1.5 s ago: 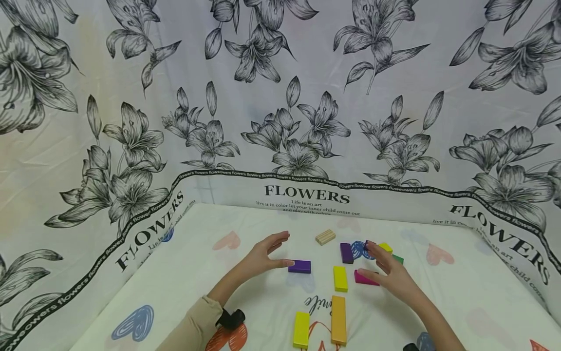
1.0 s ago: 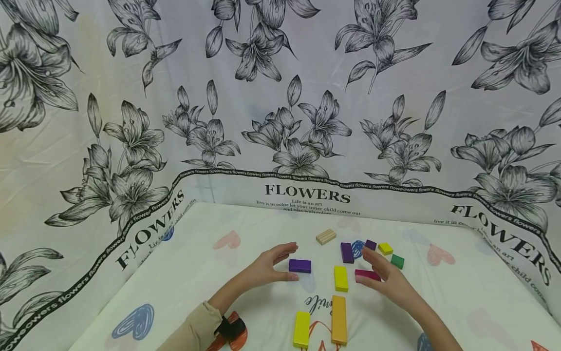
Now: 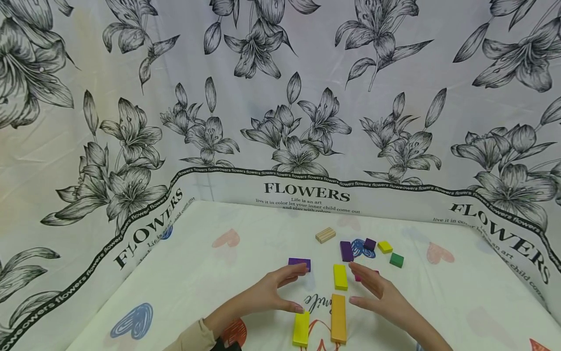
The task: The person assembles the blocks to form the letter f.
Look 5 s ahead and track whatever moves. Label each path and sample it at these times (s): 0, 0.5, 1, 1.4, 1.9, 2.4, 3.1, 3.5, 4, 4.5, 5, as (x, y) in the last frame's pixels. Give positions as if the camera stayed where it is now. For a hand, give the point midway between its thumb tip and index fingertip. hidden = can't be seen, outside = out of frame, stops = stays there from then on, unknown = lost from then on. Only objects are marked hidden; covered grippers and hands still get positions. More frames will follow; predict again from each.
left hand: (301, 288) (302, 306) (303, 320) stops
right hand: (344, 280) (337, 294) (335, 304) (333, 310) (331, 315) (332, 318) (332, 316) (333, 312) stops

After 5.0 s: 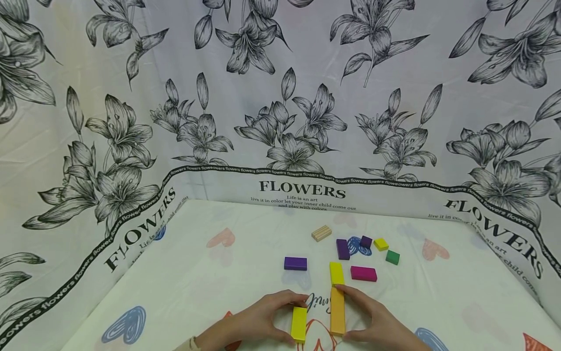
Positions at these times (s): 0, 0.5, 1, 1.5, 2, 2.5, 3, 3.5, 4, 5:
right hand: (330, 311) (331, 313) (331, 312) (331, 314) (330, 313) (332, 311) (344, 289) (360, 275) (362, 276) unknown

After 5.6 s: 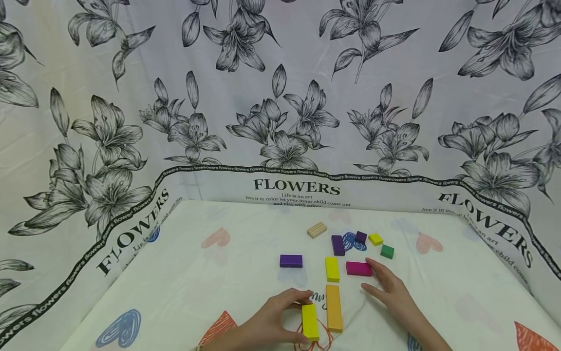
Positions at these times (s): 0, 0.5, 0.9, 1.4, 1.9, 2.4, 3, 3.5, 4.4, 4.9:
yellow rectangular block: (310, 322) (324, 331) (331, 335) (335, 339) stops
left hand: (308, 318) (323, 327) (331, 335) (336, 340) (338, 344) (338, 346) (337, 344) (337, 343) (336, 343) (334, 338)

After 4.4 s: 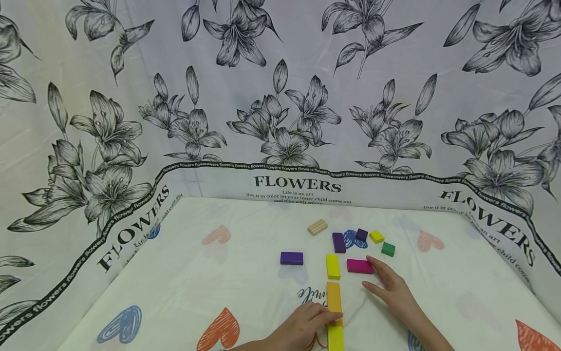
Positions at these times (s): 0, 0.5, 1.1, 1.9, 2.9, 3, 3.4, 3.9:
left hand: (337, 341) (335, 336) (335, 337) (333, 311) stops

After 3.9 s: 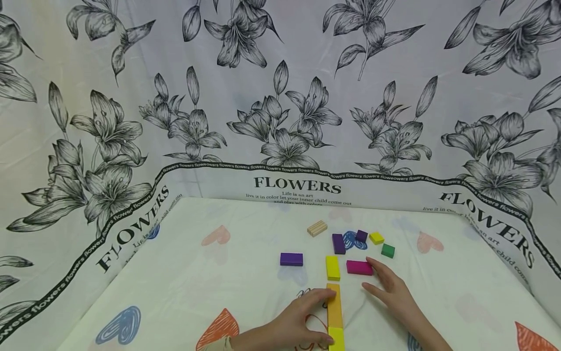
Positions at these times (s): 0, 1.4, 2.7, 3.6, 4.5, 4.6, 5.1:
right hand: (358, 271) (351, 258) (326, 263) (326, 262) (329, 265) stops

